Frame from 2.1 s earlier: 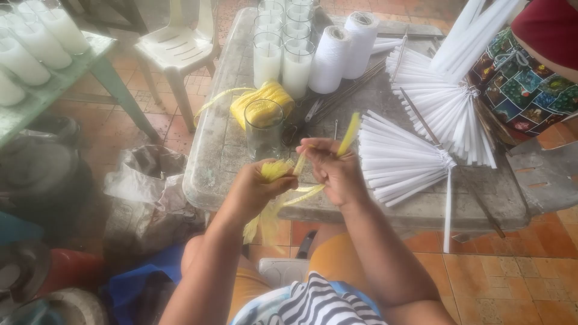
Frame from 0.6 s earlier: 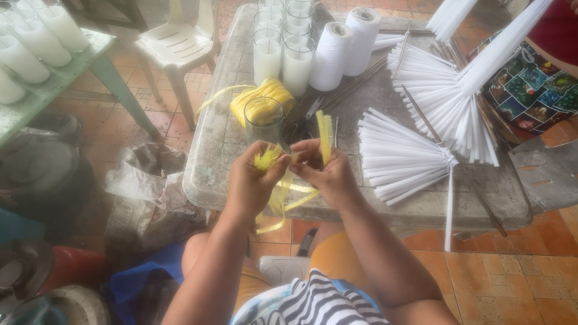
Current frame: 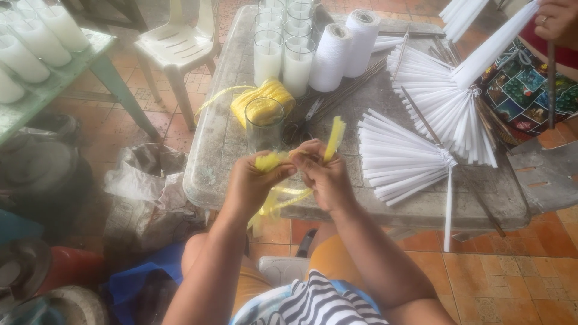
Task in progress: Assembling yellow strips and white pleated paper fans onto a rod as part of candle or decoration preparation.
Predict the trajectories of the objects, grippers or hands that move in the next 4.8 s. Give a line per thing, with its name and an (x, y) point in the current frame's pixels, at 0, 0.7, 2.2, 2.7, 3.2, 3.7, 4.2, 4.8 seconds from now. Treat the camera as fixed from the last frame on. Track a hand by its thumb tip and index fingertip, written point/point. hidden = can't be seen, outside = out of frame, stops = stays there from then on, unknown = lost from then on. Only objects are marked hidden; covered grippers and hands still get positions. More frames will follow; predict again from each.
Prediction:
bundle of yellow plastic strips: (268, 165) (216, 183) (189, 190) (267, 179) (278, 168) (272, 165) (253, 165) (268, 208)
few loose yellow plastic strips: (331, 149) (354, 140) (412, 148) (344, 153) (319, 151) (304, 161) (354, 168) (349, 148)
left hand: (302, 168)/(294, 167) (239, 178)/(235, 179) (171, 161)/(177, 167) (298, 201)/(286, 145) (299, 175)/(296, 162) (305, 156)/(303, 162) (270, 155)/(271, 146) (272, 206)/(290, 196)
right hand: (297, 156)/(296, 157) (319, 144)/(328, 131) (385, 136)/(393, 138) (306, 168)/(311, 167) (296, 164)/(290, 155) (300, 162)/(289, 185) (338, 165)/(327, 169) (322, 145)/(314, 139)

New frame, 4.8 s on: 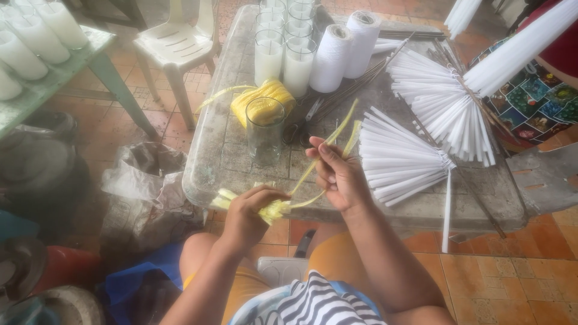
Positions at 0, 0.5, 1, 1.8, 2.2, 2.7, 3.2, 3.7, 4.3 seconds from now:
bundle of yellow plastic strips: (266, 209) (222, 202) (271, 179) (264, 181) (267, 182) (271, 192) (270, 192) (263, 185) (233, 203)
few loose yellow plastic strips: (348, 149) (363, 140) (322, 151) (320, 154) (316, 153) (317, 150) (317, 148) (311, 155) (355, 142)
left hand: (270, 206)/(288, 197) (242, 201)/(240, 188) (298, 187)/(291, 169) (297, 181)/(282, 183) (296, 182)/(285, 183) (291, 198)/(286, 196) (291, 198)/(285, 196) (293, 183)/(286, 179) (234, 177)/(230, 172)
right hand: (321, 146)/(313, 139) (331, 140)/(332, 128) (292, 174)/(296, 166) (294, 176)/(298, 170) (293, 169)/(296, 165) (292, 167)/(295, 148) (291, 173)/(296, 152) (290, 187)/(291, 169) (343, 141)/(338, 151)

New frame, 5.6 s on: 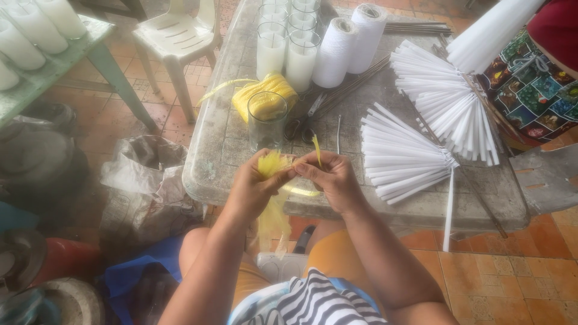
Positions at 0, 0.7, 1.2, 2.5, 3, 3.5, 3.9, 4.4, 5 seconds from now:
bundle of yellow plastic strips: (272, 173) (277, 177) (259, 186) (265, 175) (266, 176) (272, 179) (271, 178) (274, 180) (244, 206)
few loose yellow plastic strips: (318, 155) (303, 163) (287, 160) (317, 155) (310, 180) (304, 203) (302, 205) (302, 216) (316, 154)
left hand: (297, 173)/(288, 167) (301, 176)/(298, 176) (274, 158)/(275, 160) (294, 168)/(284, 164) (295, 172)/(289, 170) (301, 181)/(294, 176) (292, 176)/(288, 176) (295, 180)/(291, 175) (252, 223)/(249, 209)
right hand: (296, 165)/(294, 165) (286, 175)/(287, 169) (299, 163)/(284, 171) (285, 167)/(298, 146) (287, 168)/(291, 163) (291, 167)/(293, 164) (292, 169)/(299, 145) (292, 169)/(294, 162) (358, 120)/(368, 107)

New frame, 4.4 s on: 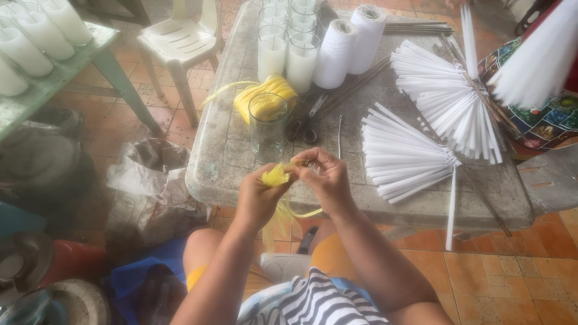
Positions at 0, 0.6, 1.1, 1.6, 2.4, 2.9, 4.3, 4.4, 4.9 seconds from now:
bundle of yellow plastic strips: (275, 179) (244, 205) (249, 191) (260, 189) (265, 188) (245, 184) (291, 178) (292, 176) (291, 187)
few loose yellow plastic strips: (303, 213) (316, 152) (288, 173) (286, 181) (297, 191) (286, 164) hidden hidden hidden
left hand: (295, 179)/(292, 174) (253, 222)/(250, 208) (282, 177)/(274, 160) (294, 172)/(286, 167) (294, 170)/(288, 156) (237, 153)/(253, 150) (291, 185)/(278, 136) (287, 181)/(275, 133) (280, 187)/(299, 147)
right hand: (292, 167)/(294, 161) (357, 118)/(366, 106) (293, 169)/(301, 144) (293, 170)/(297, 161) (291, 166)/(295, 158) (313, 158)/(317, 151) (277, 177)/(276, 151) (285, 165)/(269, 158) (349, 134)/(333, 154)

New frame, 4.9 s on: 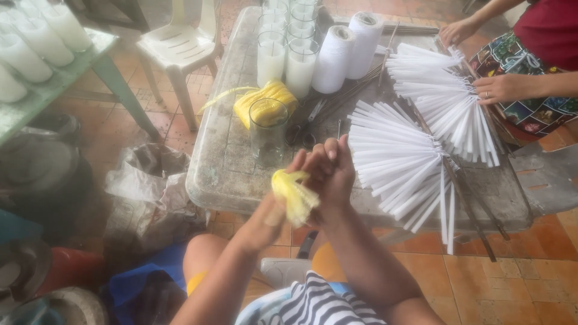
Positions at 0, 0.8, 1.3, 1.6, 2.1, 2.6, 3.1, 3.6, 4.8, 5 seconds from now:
bundle of yellow plastic strips: (293, 193) (252, 98) (272, 137) (271, 140) (268, 106) stops
long metal needle: (340, 129) (340, 129) (340, 129) (340, 129) (340, 129) (340, 129) (329, 136) (325, 155) (368, 162) (352, 159)
left hand: (280, 193)/(298, 152) (231, 88)/(231, 85) (283, 121)/(277, 120) (277, 119)/(278, 120) (306, 99)/(298, 74) (283, 132)/(282, 109) (291, 108)/(284, 95) (210, 52)/(210, 65) (325, 146)/(326, 142) (331, 167)/(331, 164)
right hand: (348, 139)/(333, 159) (281, 119)/(279, 120) (307, 123)/(307, 103) (258, 145)/(299, 97) (254, 122)/(274, 94) (265, 144)/(277, 107) (332, 158)/(329, 159) (332, 174)/(332, 161) (342, 173)/(344, 164) (329, 167)/(324, 167)

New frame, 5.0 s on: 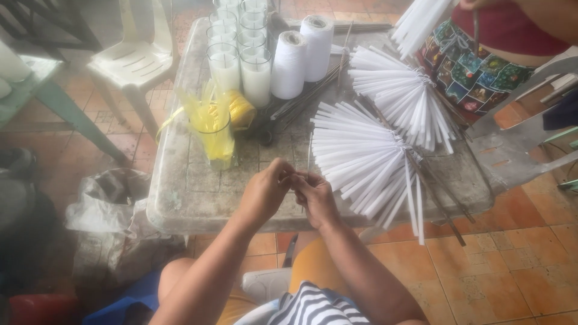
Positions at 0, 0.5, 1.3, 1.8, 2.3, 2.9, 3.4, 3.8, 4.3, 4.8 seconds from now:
single yellow plastic strip: hidden hidden (195, 226) (265, 195) (246, 194) (252, 220) (250, 181) (224, 210) (232, 169) (233, 166)
long metal needle: (309, 167) (240, 199) (241, 197) (283, 167) (265, 188) (264, 193) (261, 194) (246, 191) (268, 180) (268, 180)
left hand: (292, 177)/(293, 173) (199, 169)/(225, 166) (276, 233)/(257, 174) (253, 200)/(259, 198) (249, 183)/(249, 180) (251, 180)/(254, 182) (249, 181)/(251, 178) (222, 161)/(221, 159) (242, 200)/(250, 189) (233, 191)/(239, 187)
right hand: (291, 175)/(288, 176) (238, 222)/(229, 208) (241, 209)/(248, 211) (280, 189)/(278, 194) (278, 200)/(265, 198) (270, 204)/(259, 196) (267, 205)/(257, 197) (261, 193)/(253, 194) (371, 147)/(365, 139) (425, 173)/(428, 168)

